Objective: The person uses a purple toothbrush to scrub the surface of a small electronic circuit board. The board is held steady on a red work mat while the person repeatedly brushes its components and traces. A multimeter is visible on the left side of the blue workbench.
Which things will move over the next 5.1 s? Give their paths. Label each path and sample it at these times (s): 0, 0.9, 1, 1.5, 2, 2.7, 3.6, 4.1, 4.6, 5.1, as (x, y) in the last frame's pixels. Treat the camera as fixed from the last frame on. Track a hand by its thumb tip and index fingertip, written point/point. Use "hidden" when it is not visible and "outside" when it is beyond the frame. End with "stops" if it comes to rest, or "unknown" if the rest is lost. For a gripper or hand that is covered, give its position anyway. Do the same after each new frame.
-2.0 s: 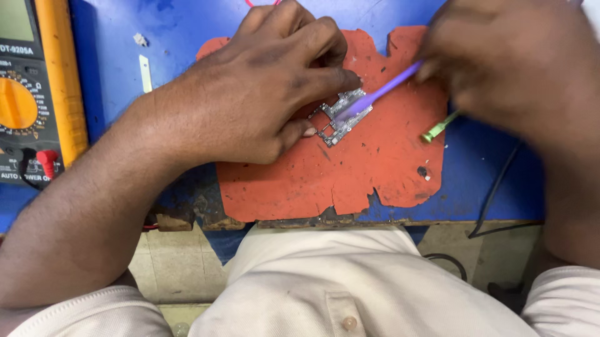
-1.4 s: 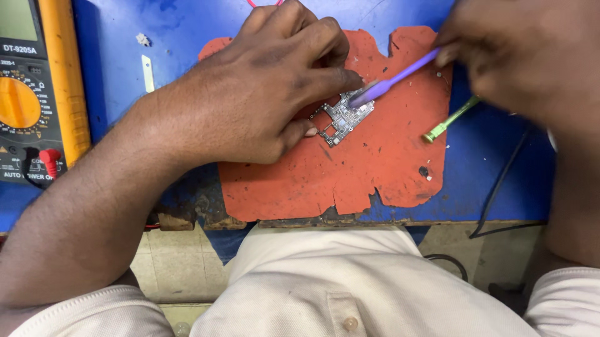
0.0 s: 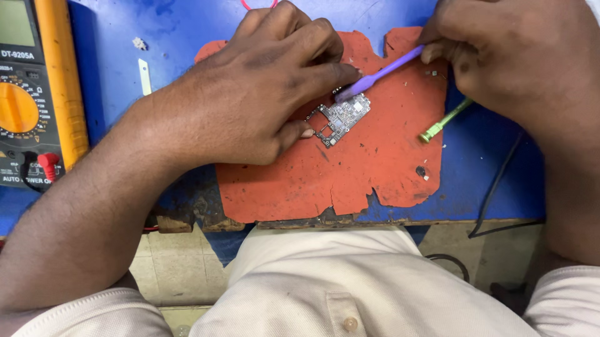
purple toothbrush: (386, 70) (391, 76) (364, 109) (401, 86) (369, 120) (383, 92) (363, 103) (368, 91) (388, 74) (365, 102)
right hand: (429, 55)/(429, 54) (442, 48)/(424, 55) (440, 93)/(423, 90) (457, 47)/(428, 52) (444, 98)/(430, 95) (445, 59)/(429, 62) (425, 88)/(416, 83) (434, 80)/(420, 72) (432, 46)/(438, 42) (433, 82)/(418, 82)

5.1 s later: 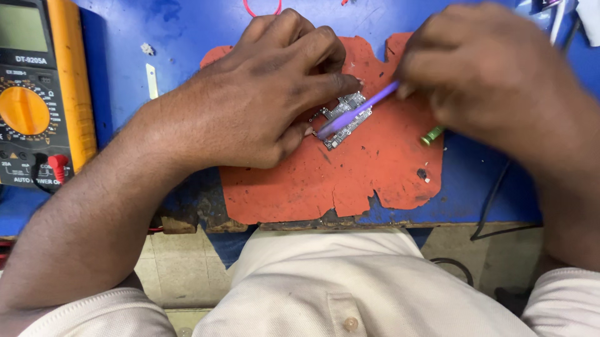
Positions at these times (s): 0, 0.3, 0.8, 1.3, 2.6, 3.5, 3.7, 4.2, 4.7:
purple toothbrush: (364, 107) (363, 107) (361, 100) (384, 76) (373, 95) (384, 99) (386, 104) (376, 118) (399, 95)
left hand: (300, 131)/(354, 92) (298, 131)/(354, 92) (302, 128)/(352, 89) (299, 124)/(356, 79) (302, 132)/(355, 93) stops
right hand: (431, 87)/(416, 88) (433, 87)/(414, 86) (422, 84)/(412, 81) (433, 53)/(431, 51) (435, 74)/(419, 74) (442, 70)/(428, 67) (438, 77)/(428, 74) (438, 98)/(427, 94) (444, 67)/(424, 65)

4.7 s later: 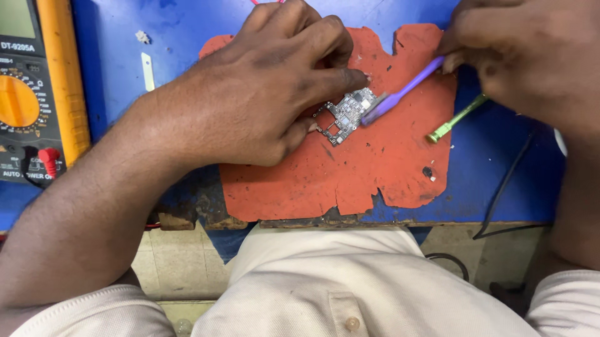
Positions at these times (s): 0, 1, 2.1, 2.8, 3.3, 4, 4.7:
purple toothbrush: (407, 89) (385, 78) (380, 84) (402, 67) (365, 102) (389, 83) (400, 73)
left hand: (308, 120)/(360, 85) (308, 113)/(361, 69) (304, 117)/(359, 73) (305, 119)/(362, 76) (305, 126)/(360, 81) stops
right hand: (455, 61)/(435, 59) (453, 52)/(439, 62) (450, 56)/(430, 58) (452, 44)/(433, 49) (444, 77)/(424, 75) (455, 59)/(435, 59) (455, 45)/(446, 44)

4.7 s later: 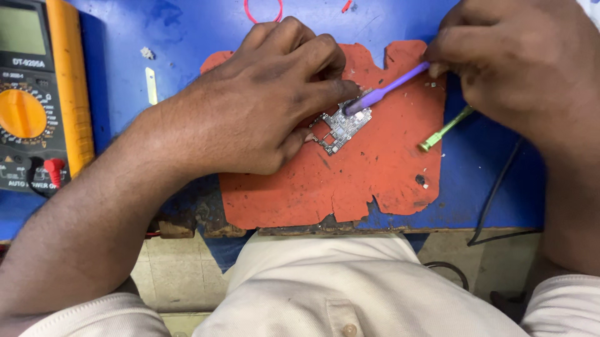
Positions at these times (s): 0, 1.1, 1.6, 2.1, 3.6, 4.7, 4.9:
purple toothbrush: (392, 86) (363, 115) (394, 84) (361, 124) (386, 101) (373, 98) (355, 114)
right hand: (443, 60)/(434, 59) (434, 87)/(416, 87) (446, 61)/(431, 65) (425, 107)/(410, 101) (435, 70)/(427, 66) (437, 80)/(418, 75) (423, 97)/(407, 93)

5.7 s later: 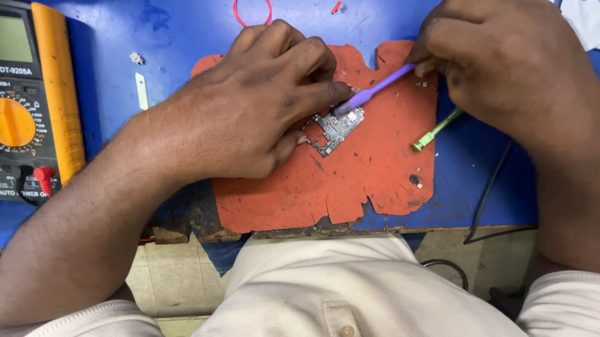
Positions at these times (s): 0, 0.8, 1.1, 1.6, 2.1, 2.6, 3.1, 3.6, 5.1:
purple toothbrush: (379, 87) (349, 117) (349, 118) (378, 87) (355, 113) (355, 108) (373, 94) (348, 118) (366, 95)
right hand: (430, 59)/(423, 57) (417, 96)/(400, 95) (412, 98)/(394, 97) (431, 62)/(422, 56) (416, 93)/(403, 91) (418, 93)/(404, 91) (422, 73)/(407, 66) (407, 103)/(395, 98) (423, 79)/(412, 73)

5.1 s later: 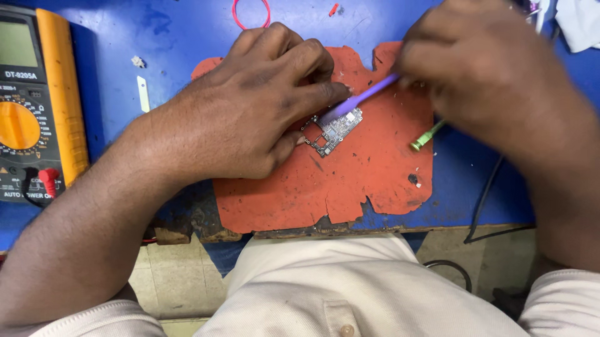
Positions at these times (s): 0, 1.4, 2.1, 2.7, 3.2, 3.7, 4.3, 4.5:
purple toothbrush: (365, 95) (358, 126) (357, 115) (352, 111) (356, 102) (371, 89) (432, 47) (390, 95)
left hand: (292, 139)/(341, 96) (295, 139)/(345, 96) (295, 142)/(343, 97) (293, 137)/(341, 94) (294, 137)/(339, 97) (292, 139)/(336, 97) (299, 131)/(333, 81) (313, 110)/(320, 95)
right hand: (421, 79)/(410, 74) (420, 116)/(400, 106) (423, 95)/(401, 88) (419, 96)/(403, 92) (415, 87)/(404, 89) (424, 65)/(407, 61) (465, 25)/(456, 34) (433, 56)/(427, 64)

